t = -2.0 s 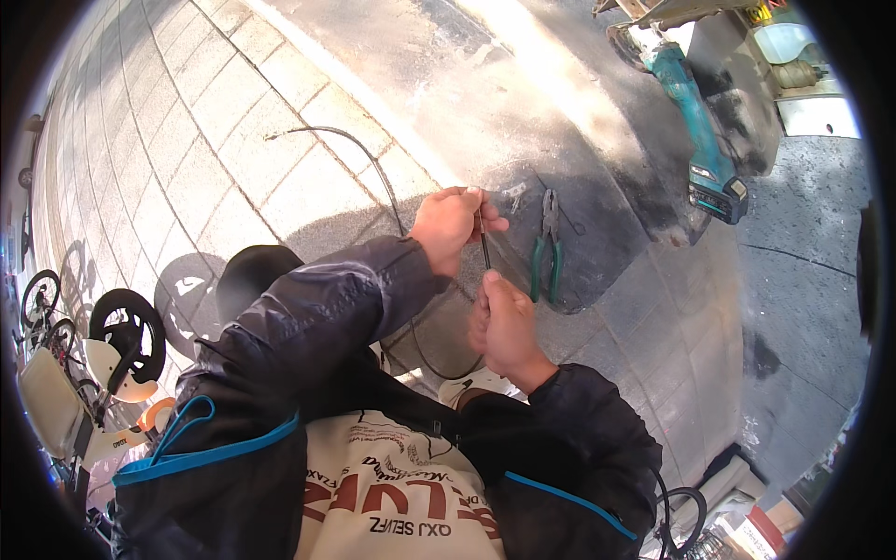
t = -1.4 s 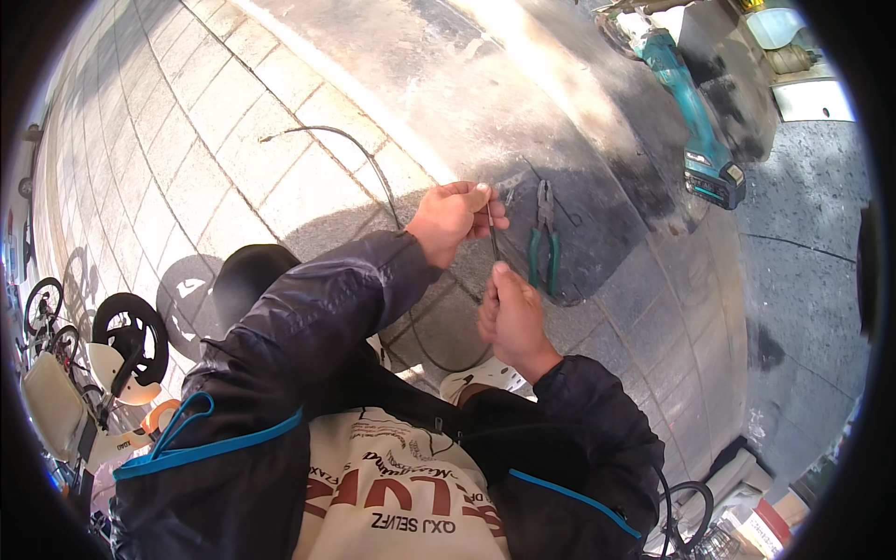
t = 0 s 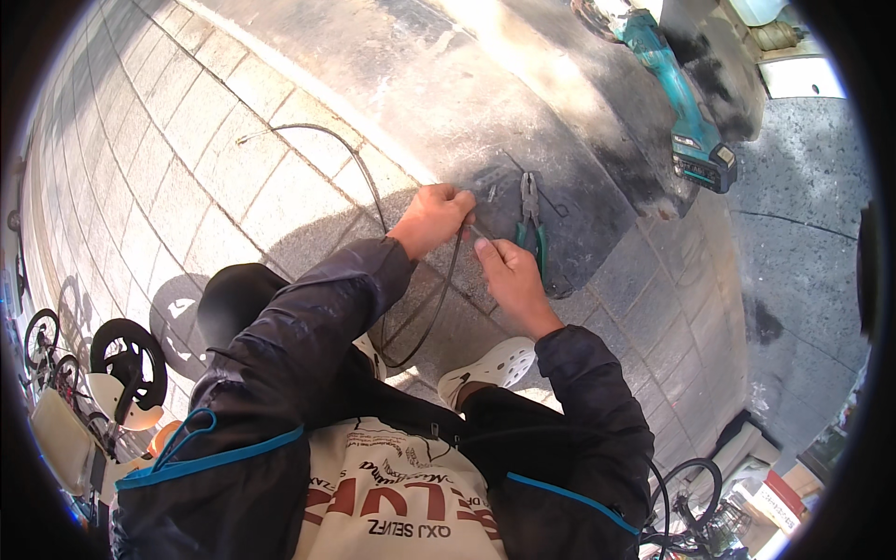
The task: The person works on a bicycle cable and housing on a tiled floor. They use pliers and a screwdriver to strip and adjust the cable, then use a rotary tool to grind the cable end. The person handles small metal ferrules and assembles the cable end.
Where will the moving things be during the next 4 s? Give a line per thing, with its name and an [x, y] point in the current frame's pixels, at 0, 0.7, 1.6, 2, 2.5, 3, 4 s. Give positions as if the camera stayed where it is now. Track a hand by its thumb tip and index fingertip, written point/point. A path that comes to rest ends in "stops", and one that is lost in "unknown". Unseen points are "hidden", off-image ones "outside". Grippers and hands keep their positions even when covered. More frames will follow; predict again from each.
long black cable housing: [382, 224] [410, 246] [408, 194] [375, 171] [362, 178] [194, 85] hidden
left hand: [470, 196]/[468, 212] [293, 6]/[312, 0] [481, 313]/[464, 302] [504, 377]/[492, 366] [435, 408]/[438, 390] [176, 404]/[174, 371] unknown
right hand: [484, 242]/[479, 259] [514, 245]/[530, 237] [550, 354]/[555, 334] [527, 372]/[536, 362] [506, 451]/[512, 440] [513, 161]/[576, 287] unknown

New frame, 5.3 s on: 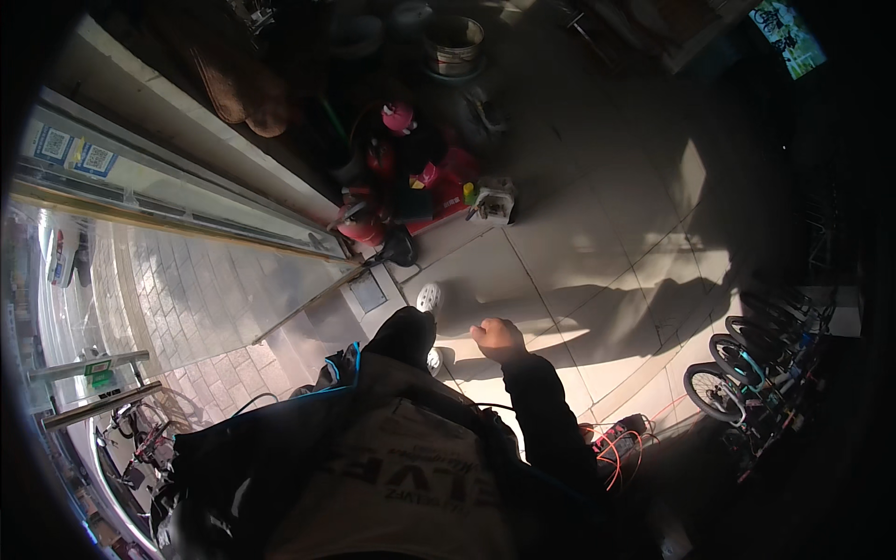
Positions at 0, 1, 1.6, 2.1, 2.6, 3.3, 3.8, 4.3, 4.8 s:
green-handled screwdriver: hidden hidden hidden hidden hidden hidden [307, 378] [271, 399] [280, 478]
left hand: [330, 373]/[328, 372] [509, 408]/[506, 413] [517, 272]/[513, 279] [526, 321]/[525, 325] [598, 360]/[594, 368] [505, 400]/[506, 399] [505, 403]/[512, 395] [436, 460]/[442, 455] [410, 437]/[417, 433]
right hand: [473, 328]/[484, 337] [492, 120]/[496, 112] [511, 100]/[514, 104] [495, 131]/[496, 132] [490, 118]/[500, 117] [432, 249]/[428, 234] [312, 380]/[312, 363] [272, 400]/[272, 386] [278, 479]/[276, 468]

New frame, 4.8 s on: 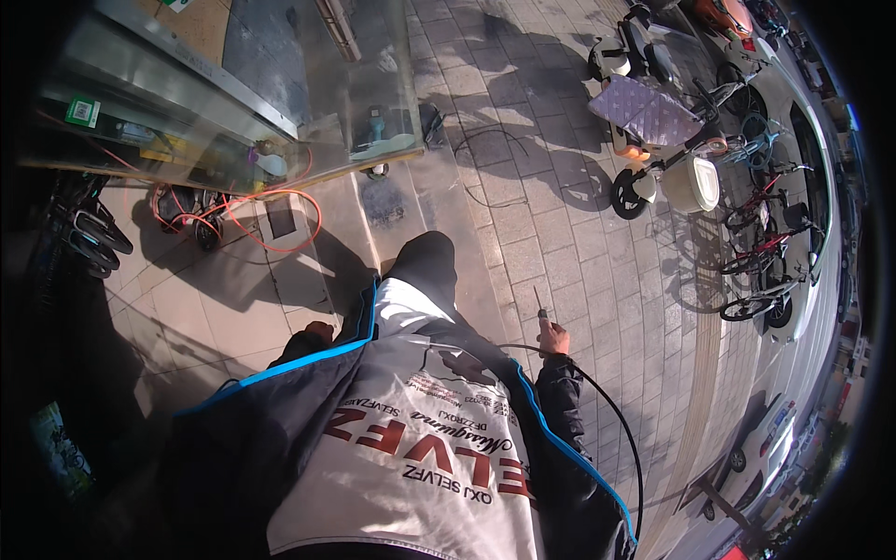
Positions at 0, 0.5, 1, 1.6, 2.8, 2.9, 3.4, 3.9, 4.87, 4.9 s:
green-handled screwdriver: [542, 312] [545, 174] [521, 120] [487, 118] [449, 129] [448, 130] [446, 130] [442, 132] [437, 140] [437, 139]
left hand: [330, 338]/[326, 334] [418, 211]/[414, 215] [467, 187]/[460, 192] [471, 155]/[467, 160] [444, 149]/[440, 148] [444, 149]/[440, 148] [445, 149]/[440, 148] [445, 148]/[440, 147] [445, 137]/[433, 137] [445, 136]/[433, 137]
right hand: [541, 318]/[539, 327] [548, 178]/[555, 179] [526, 121]/[526, 115] [490, 117]/[486, 114] [454, 122]/[447, 122] [453, 123]/[446, 123] [449, 123]/[443, 123] [444, 132]/[440, 130] [446, 123]/[438, 124] [447, 123]/[441, 124]

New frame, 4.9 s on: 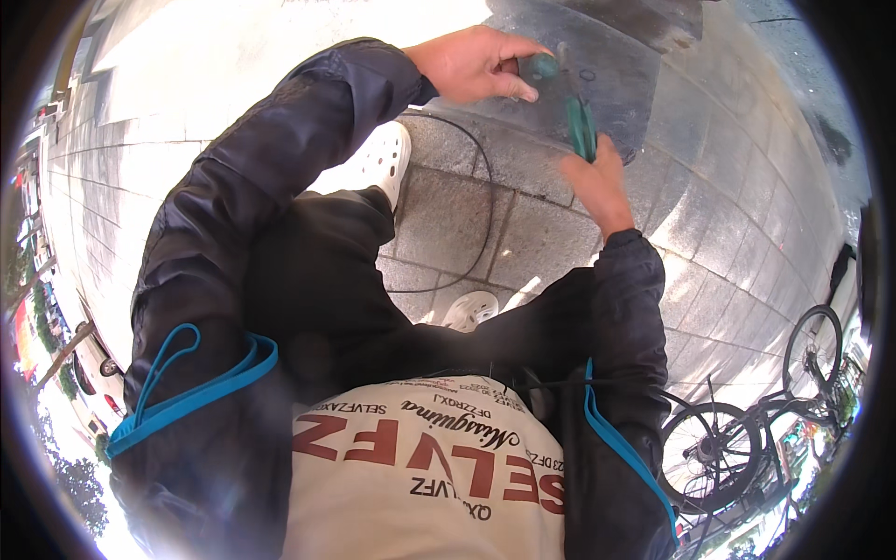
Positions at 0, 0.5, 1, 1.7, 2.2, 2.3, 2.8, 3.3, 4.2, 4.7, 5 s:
green-handled pliers: [577, 109] [592, 103] [692, 86] [618, 102] [615, 99] [638, 99] [582, 137] [651, 90] [587, 137] [552, 133] [549, 133]
green-handled screwdriver: [536, 67] [540, 70] [545, 74] [556, 74] [556, 74] [548, 70] [500, 41] [505, 52] [479, 66] [467, 81] [444, 70]
left hand: [531, 97]/[552, 67] [535, 95]/[546, 70] [541, 99]/[560, 69] [547, 101]/[565, 70] [551, 100]/[568, 67] [547, 93]/[562, 60] [511, 68]/[512, 52] [515, 76]/[518, 56] [488, 83]/[495, 63] [453, 89]/[456, 71] [420, 67]/[429, 59]
right hand: [575, 156]/[582, 141] [617, 131]/[646, 112] [643, 118]/[673, 101] [633, 152]/[648, 144] [618, 150]/[638, 144] [623, 153]/[640, 150] [571, 175]/[584, 183] [601, 118]/[633, 109] [575, 178]/[585, 180] [556, 180]/[578, 172] [558, 177]/[577, 169]

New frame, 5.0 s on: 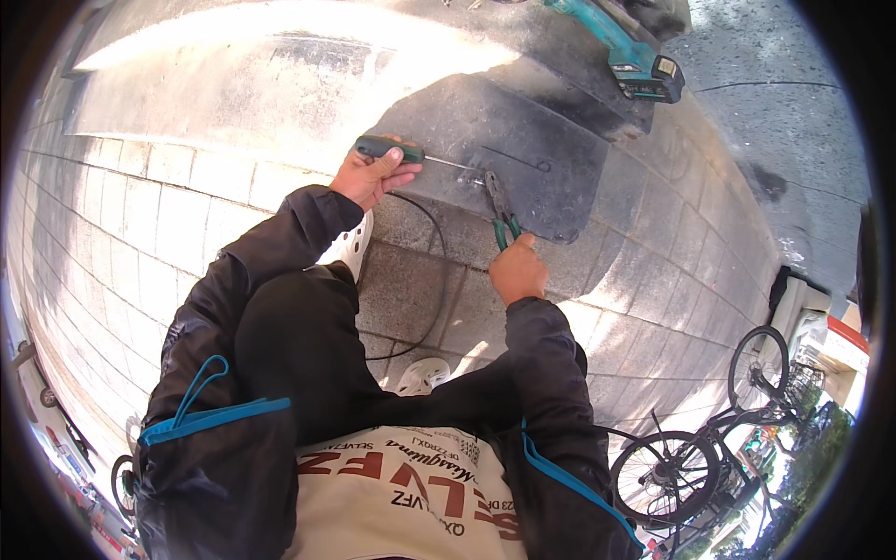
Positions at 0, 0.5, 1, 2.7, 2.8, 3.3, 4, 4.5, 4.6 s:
green-handled pliers: [501, 214] [505, 215] [507, 217] [556, 200] [586, 168] [589, 198] [585, 220] [512, 222] [509, 220]
green-handled screwdriver: [416, 155] [442, 161] [444, 158] [492, 166] [490, 163] [503, 171] [501, 170] [487, 166] [486, 169]
left hand: [396, 151]/[403, 142] [432, 167]/[438, 146] [432, 163]/[437, 141] [492, 187]/[495, 159] [487, 182]/[492, 154] [500, 189]/[503, 161] [498, 185]/[502, 162] [490, 187]/[493, 163] [485, 185]/[490, 162]
right hand: [507, 255]/[524, 247] [505, 254]/[523, 246] [504, 255]/[522, 246] [567, 219]/[584, 205] [582, 212]/[604, 200] [581, 231]/[601, 219] [573, 221]/[594, 212] [510, 255]/[526, 248] [508, 252]/[523, 245]

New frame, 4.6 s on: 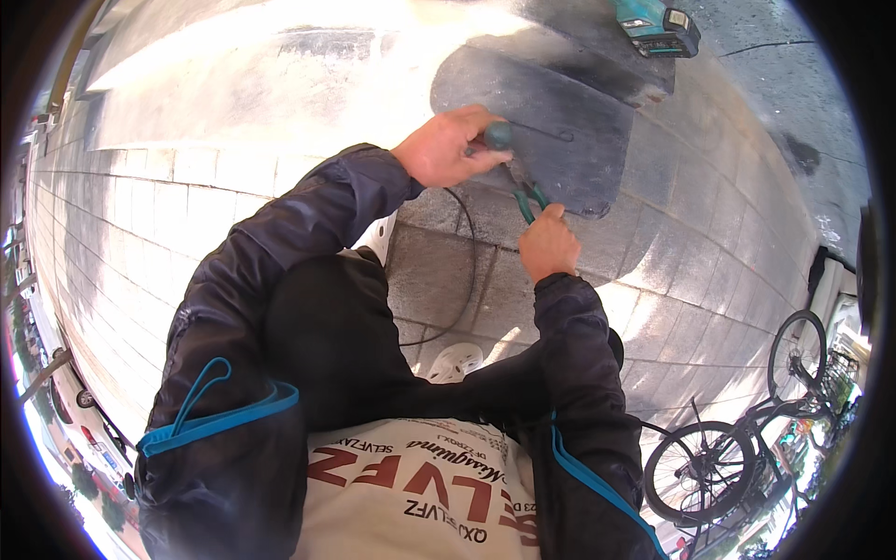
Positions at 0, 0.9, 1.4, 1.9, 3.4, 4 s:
green-handled pliers: [525, 189] [524, 183] [530, 168] [520, 149] stops
green-handled screwdriver: [498, 139] [424, 150] [433, 155] [422, 149] [447, 140] [421, 138]
short cable end piece with metal ferrule: hidden [503, 165] [500, 162] [505, 165] [491, 169] [482, 166]
left hand: [499, 156]/[502, 132] [412, 155]/[411, 135] [422, 158]/[421, 139] [412, 152]/[411, 133] [442, 153]/[441, 127] [423, 144]/[417, 123]
right hand: [535, 228]/[551, 220] [533, 231]/[551, 223] [539, 207]/[567, 190] [505, 170]/[504, 158] [488, 175]/[490, 162] [478, 171]/[483, 158]

